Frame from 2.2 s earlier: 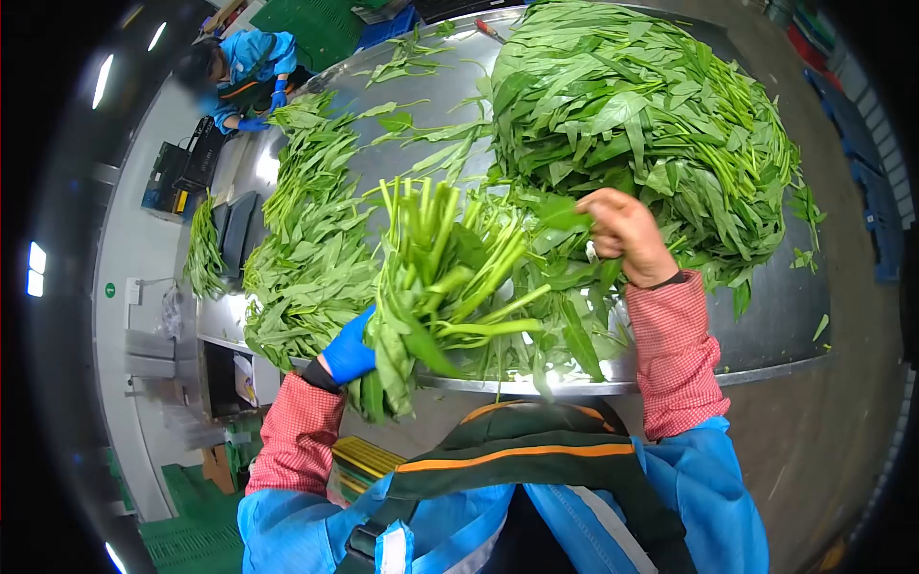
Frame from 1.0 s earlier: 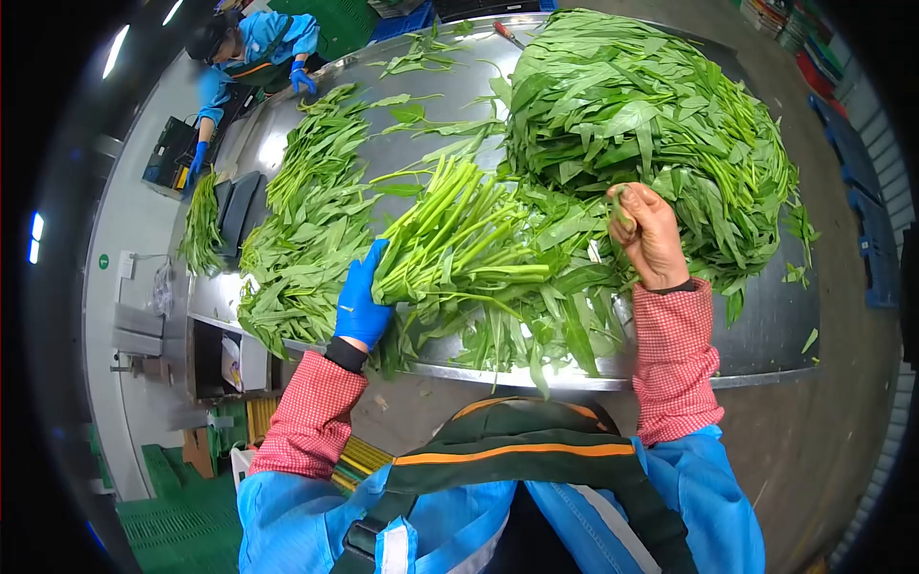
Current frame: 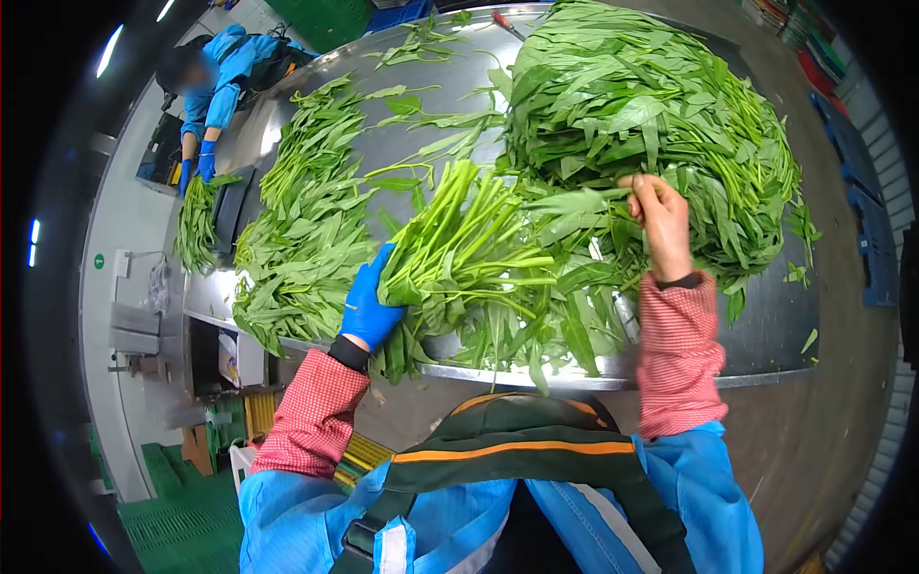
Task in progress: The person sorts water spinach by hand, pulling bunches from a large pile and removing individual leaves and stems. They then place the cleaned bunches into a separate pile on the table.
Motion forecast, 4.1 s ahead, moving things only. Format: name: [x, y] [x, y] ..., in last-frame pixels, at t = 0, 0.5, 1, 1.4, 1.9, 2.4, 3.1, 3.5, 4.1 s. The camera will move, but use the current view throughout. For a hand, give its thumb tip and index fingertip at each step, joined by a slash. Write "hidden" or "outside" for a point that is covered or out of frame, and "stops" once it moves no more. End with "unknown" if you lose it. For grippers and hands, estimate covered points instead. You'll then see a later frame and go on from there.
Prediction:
bunch of water spinach: [442, 258] [452, 233] [432, 231] [450, 228] [440, 237] [455, 248] [462, 255] [445, 256] [447, 250]
left hand: [407, 300]/[390, 244] [409, 274]/[401, 219] [399, 272]/[382, 222] [408, 268]/[401, 216] [421, 278]/[405, 233] [433, 283]/[417, 229] [430, 285]/[420, 233] [418, 286]/[403, 236] [410, 280]/[405, 228]
right hand: [619, 185]/[612, 188] [501, 244]/[500, 251] [578, 217]/[567, 225] [516, 238]/[511, 248] [589, 201]/[577, 212] [508, 216]/[518, 183] [570, 185]/[566, 185] [593, 208]/[596, 199] [582, 205]/[580, 178]

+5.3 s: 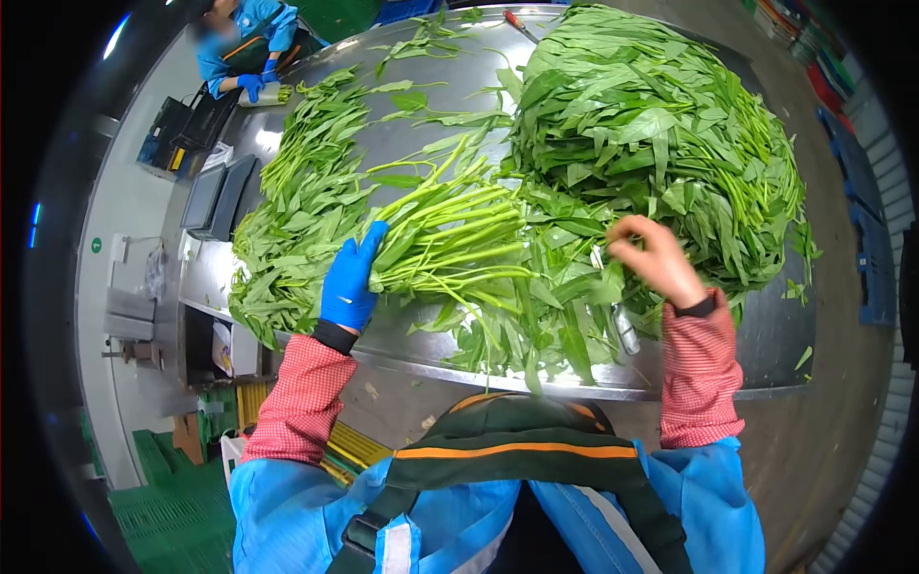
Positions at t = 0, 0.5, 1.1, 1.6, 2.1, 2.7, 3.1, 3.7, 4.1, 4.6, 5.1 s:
bunch of water spinach: [434, 247] [445, 254] [451, 268] [463, 274] [471, 279] [469, 269] [441, 254] [409, 267] [436, 275] [415, 276] [410, 281]
left hand: [373, 278]/[384, 225] [389, 282]/[401, 230] [392, 281]/[415, 243] [406, 280]/[431, 245] [412, 281]/[438, 251] [413, 266]/[442, 239] [395, 277]/[395, 225] [401, 302]/[399, 268] [411, 323]/[413, 262] [404, 310]/[407, 277] [392, 318]/[400, 286]
right hand: [613, 248]/[616, 234] [601, 208]/[598, 209] [585, 210]/[582, 218] [540, 232]/[537, 225] [589, 198]/[586, 202] [524, 231]/[520, 238] [621, 215]/[612, 207] [583, 183]/[581, 193] [521, 240]/[518, 235] [540, 223]/[530, 210] [604, 176]/[606, 194]

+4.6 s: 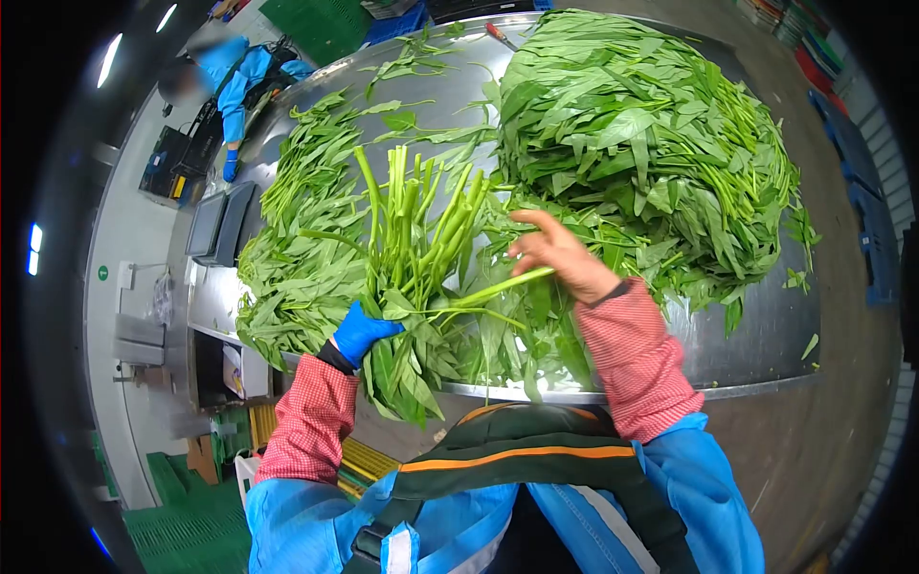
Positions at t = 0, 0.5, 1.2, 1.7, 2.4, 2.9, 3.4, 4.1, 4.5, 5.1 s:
bunch of water spinach: [409, 294] [405, 299] [410, 301] [414, 320] [467, 292] [507, 299] [492, 271] [413, 273] [336, 150] [404, 298]
left hand: [400, 328]/[402, 296] [390, 335]/[396, 304] [402, 324]/[416, 304] [405, 354]/[422, 329] [455, 348]/[452, 293] [464, 325]/[469, 273] [519, 304]/[446, 236] [455, 288]/[424, 238] [367, 303]/[383, 289] [391, 353]/[426, 352]
right hand: [522, 236]/[515, 223] [580, 183]/[585, 201] [478, 314]/[474, 278] [567, 202]/[559, 227] [564, 210]/[501, 218] [584, 206]/[521, 208] [506, 178]/[453, 210] [368, 264]/[369, 211] [312, 229]/[278, 207] [427, 384]/[437, 359]

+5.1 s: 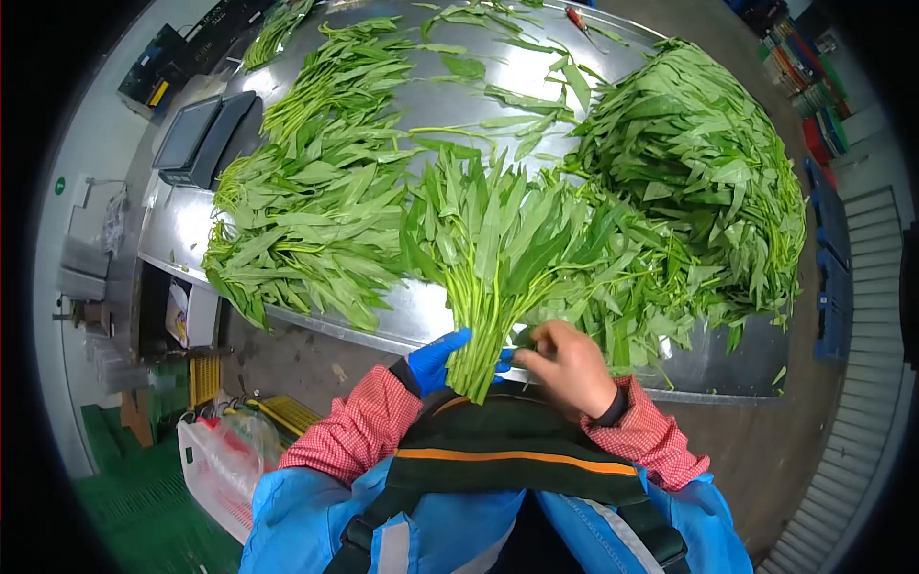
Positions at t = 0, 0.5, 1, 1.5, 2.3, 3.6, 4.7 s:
bunch of water spinach: [491, 265] [503, 287] [508, 303] [508, 296] [466, 290] [463, 280] [450, 267]
left hand: [470, 329]/[501, 331] [481, 356]/[492, 346] [466, 359]/[492, 351] [456, 353]/[476, 343] [447, 349]/[467, 349] [456, 366]/[467, 378] [448, 353]/[452, 344]
right hand: [517, 370]/[525, 342] [550, 344]/[528, 355] [552, 353]/[531, 357] [567, 352]/[572, 358] [454, 351]/[464, 350] [448, 377]/[449, 374] [518, 349]/[528, 355]

